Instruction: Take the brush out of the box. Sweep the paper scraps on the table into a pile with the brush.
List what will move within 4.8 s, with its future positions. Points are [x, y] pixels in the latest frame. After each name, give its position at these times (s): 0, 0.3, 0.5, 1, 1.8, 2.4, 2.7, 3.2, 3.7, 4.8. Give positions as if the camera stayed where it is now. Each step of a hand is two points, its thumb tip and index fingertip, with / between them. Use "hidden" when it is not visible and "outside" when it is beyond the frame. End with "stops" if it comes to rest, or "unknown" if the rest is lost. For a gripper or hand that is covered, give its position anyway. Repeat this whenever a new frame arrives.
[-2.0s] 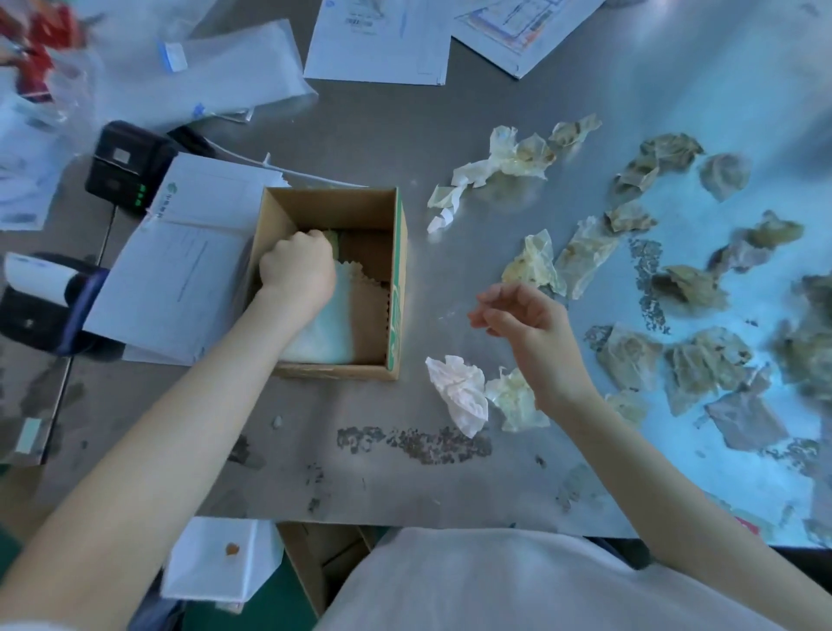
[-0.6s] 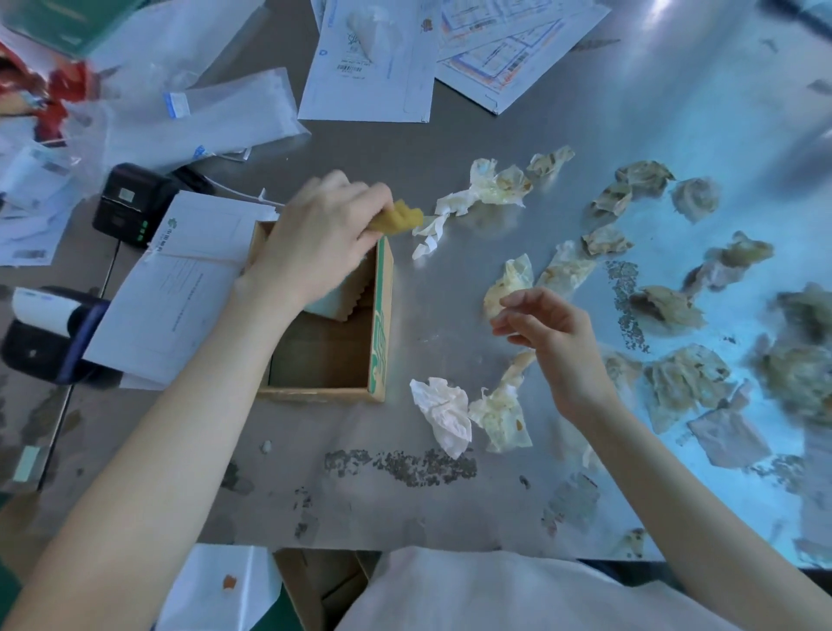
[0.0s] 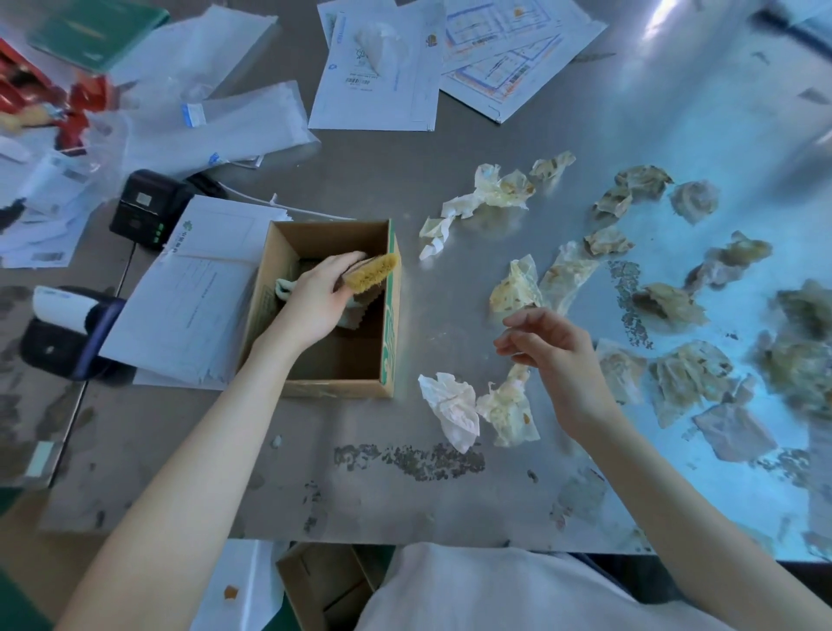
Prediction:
wooden brush with yellow bristles: [358, 276] [369, 238] [408, 231] [499, 325] [559, 392] [583, 435] [582, 426] [487, 422] [478, 395] [499, 414]
bunch of white and yellowish paper scraps: [478, 410] [478, 410] [478, 410] [478, 410] [478, 410] [582, 427] [577, 405] [508, 394] [493, 398] [532, 391]
left hand: [354, 280]/[365, 253] [353, 254]/[352, 254] [366, 245]/[367, 234] [466, 329]/[474, 324] [504, 370]/[515, 374] [560, 412]/[553, 416] [548, 407]/[553, 399] [460, 412]/[459, 398] [462, 392]/[455, 379] [461, 404]/[467, 398]
right hand: [517, 339]/[506, 327] [518, 350]/[508, 339] [525, 360]/[514, 347] [623, 395]/[617, 381] [662, 437]/[659, 431] [625, 448]/[601, 425] [622, 434]/[593, 407] [551, 422]/[513, 403] [546, 425]/[516, 410] [567, 416]/[544, 384]

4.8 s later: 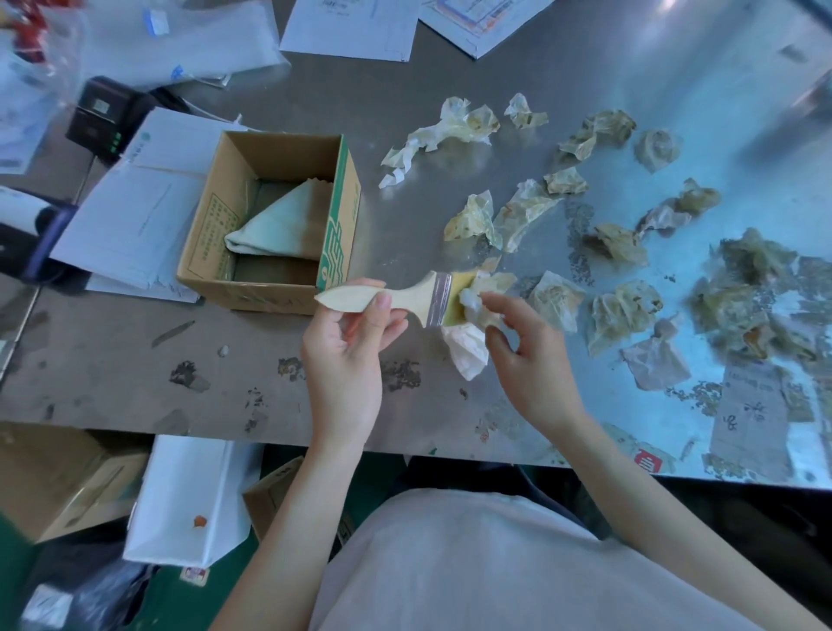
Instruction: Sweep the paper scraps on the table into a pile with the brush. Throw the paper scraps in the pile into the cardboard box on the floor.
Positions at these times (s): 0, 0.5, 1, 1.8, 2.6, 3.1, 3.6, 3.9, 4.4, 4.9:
wooden brush with yellow bristles: [410, 299] [379, 318] [413, 339] [414, 379] outside outside [275, 575] [284, 548] outside outside
bunch of white and yellowish paper scraps: [474, 319] [466, 333] [468, 334] [477, 344] [320, 554] outside [291, 530] [300, 511] stops
left hand: [381, 297]/[385, 288] [348, 314]/[351, 306] [394, 334]/[398, 332] [382, 383]/[383, 377] outside outside [274, 580]/[271, 582] [281, 554]/[280, 549] outside outside
right hand: [493, 329]/[474, 298] [496, 365]/[473, 340] [494, 362]/[472, 342] [507, 378]/[485, 361] [343, 594]/[313, 606] outside [298, 544]/[287, 548] [302, 520]/[297, 516] [274, 553]/[265, 562] outside

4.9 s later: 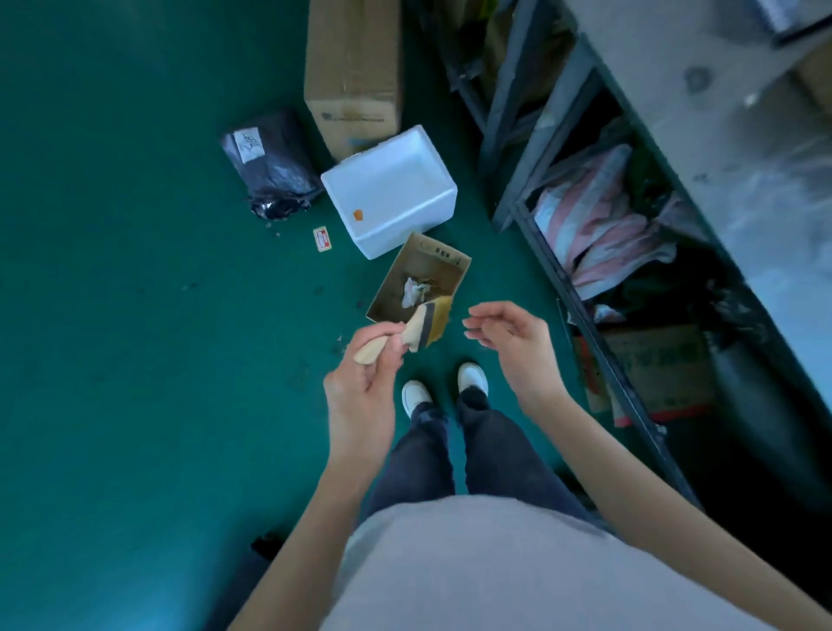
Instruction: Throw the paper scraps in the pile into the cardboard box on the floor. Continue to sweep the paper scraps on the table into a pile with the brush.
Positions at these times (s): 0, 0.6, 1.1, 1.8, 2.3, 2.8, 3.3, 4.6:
wooden brush with yellow bristles: [410, 332] [707, 351] outside outside outside outside outside outside
left hand: [392, 340]/[404, 333] [678, 336]/[695, 343] outside outside outside outside outside outside
right hand: [491, 330]/[470, 319] [766, 402]/[760, 378] outside outside outside outside outside outside

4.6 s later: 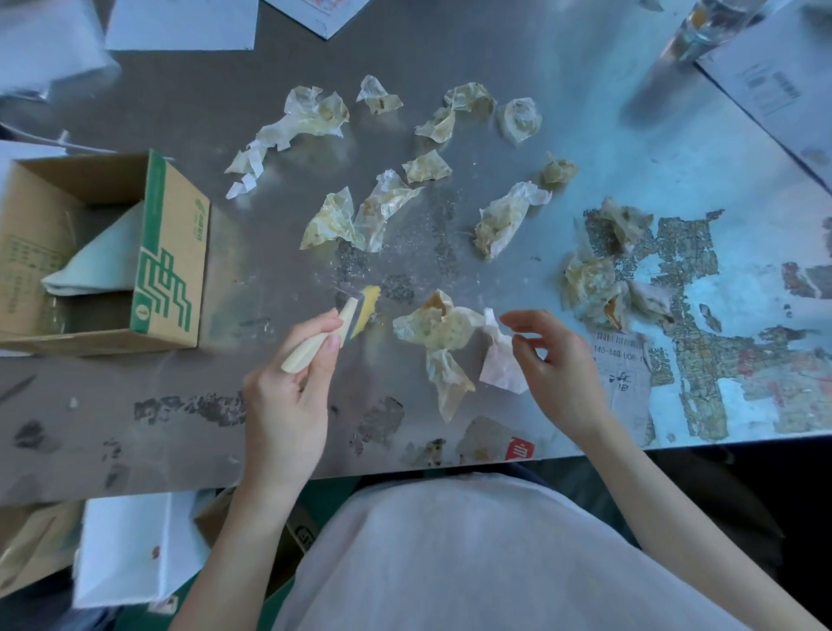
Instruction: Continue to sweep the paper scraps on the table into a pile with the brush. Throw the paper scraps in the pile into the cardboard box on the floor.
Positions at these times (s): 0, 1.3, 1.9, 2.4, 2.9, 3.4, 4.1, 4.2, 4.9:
wooden brush with yellow bristles: [338, 329] [402, 332] [385, 308] [401, 346] [394, 366] [401, 345] [311, 509] [289, 555] outside
bunch of stained brownish and white paper scraps: [450, 345] [462, 347] [458, 333] [463, 358] [466, 359] [473, 349] [382, 442] [357, 479] outside
left hand: [330, 336]/[340, 320] [389, 333]/[405, 325] [370, 324]/[387, 308] [384, 347]/[401, 336] [378, 358]/[393, 361] [381, 333]/[395, 337] [277, 518]/[290, 512] [257, 572]/[266, 567] outside
right hand: [520, 338]/[499, 323] [470, 334]/[451, 301] [488, 305]/[463, 279] [482, 363]/[464, 348] [488, 360]/[470, 349] [492, 368]/[486, 382] [413, 441]/[405, 458] [391, 471]/[385, 490] outside

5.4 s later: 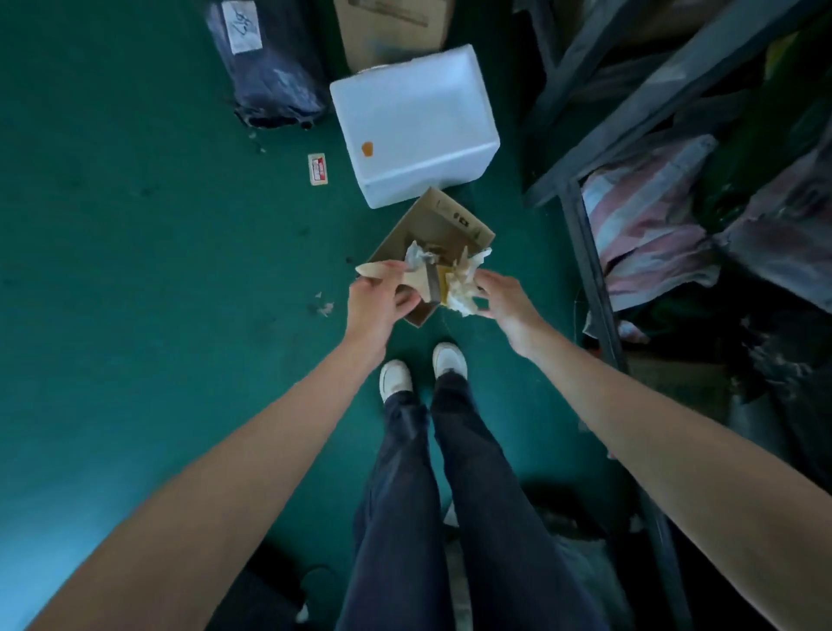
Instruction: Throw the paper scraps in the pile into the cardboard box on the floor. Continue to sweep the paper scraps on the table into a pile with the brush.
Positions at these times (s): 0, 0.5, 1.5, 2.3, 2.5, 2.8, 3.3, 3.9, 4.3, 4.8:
wooden brush with yellow bristles: [412, 277] [400, 278] [374, 274] [381, 275] [380, 302] [437, 352] outside outside outside outside
bunch of stained brownish and white paper scraps: [463, 281] [431, 283] stops
left hand: [399, 271]/[408, 271] [392, 275]/[399, 273] [362, 273]/[367, 272] [361, 269]/[373, 268] [360, 288]/[375, 290] [404, 337]/[443, 348] outside outside outside outside
right hand: [473, 274]/[455, 280] [436, 263]/[428, 273] [446, 277]/[436, 275] [490, 284]/[475, 281] [516, 325]/[496, 314] [582, 372]/[562, 356] outside outside outside outside

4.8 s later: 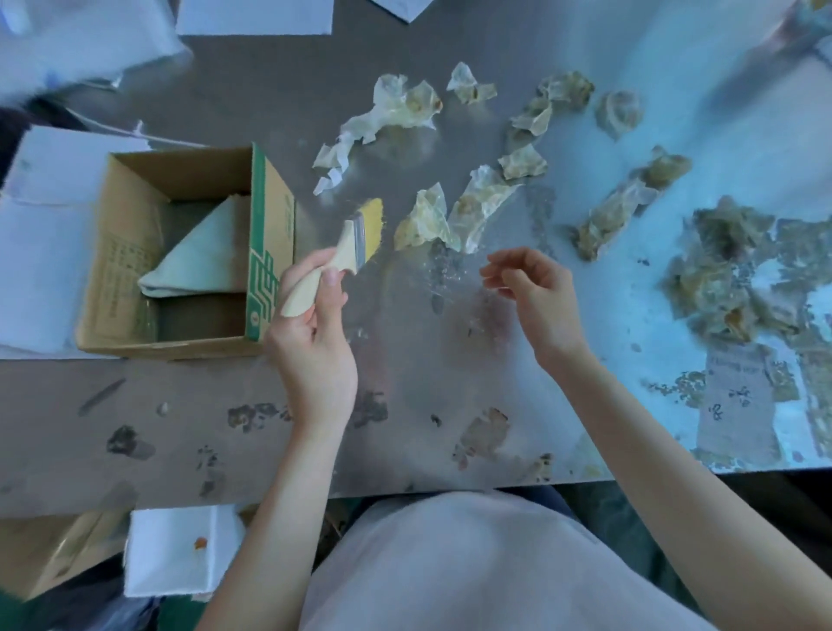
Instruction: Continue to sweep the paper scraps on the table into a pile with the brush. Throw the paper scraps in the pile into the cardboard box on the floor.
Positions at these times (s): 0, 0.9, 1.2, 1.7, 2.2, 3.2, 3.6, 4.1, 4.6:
wooden brush with yellow bristles: [341, 256] [410, 215] [424, 237] [423, 277] [434, 393] outside outside [269, 616] [290, 593]
bunch of pale yellow paper scraps: [452, 215] [461, 223] [464, 230] [469, 258] [479, 344] outside outside [279, 578] [282, 584]
left hand: [324, 272]/[333, 255] [403, 223]/[417, 217] [412, 248]/[427, 240] [397, 284]/[414, 278] [411, 397]/[419, 385] outside outside [266, 624]/[266, 616] [288, 595]/[286, 589]
right hand: [510, 281]/[489, 266] [489, 228]/[478, 201] [477, 247]/[471, 218] [481, 267]/[472, 244] [498, 358]/[478, 343] outside outside [276, 574]/[274, 568] [303, 521]/[299, 526]

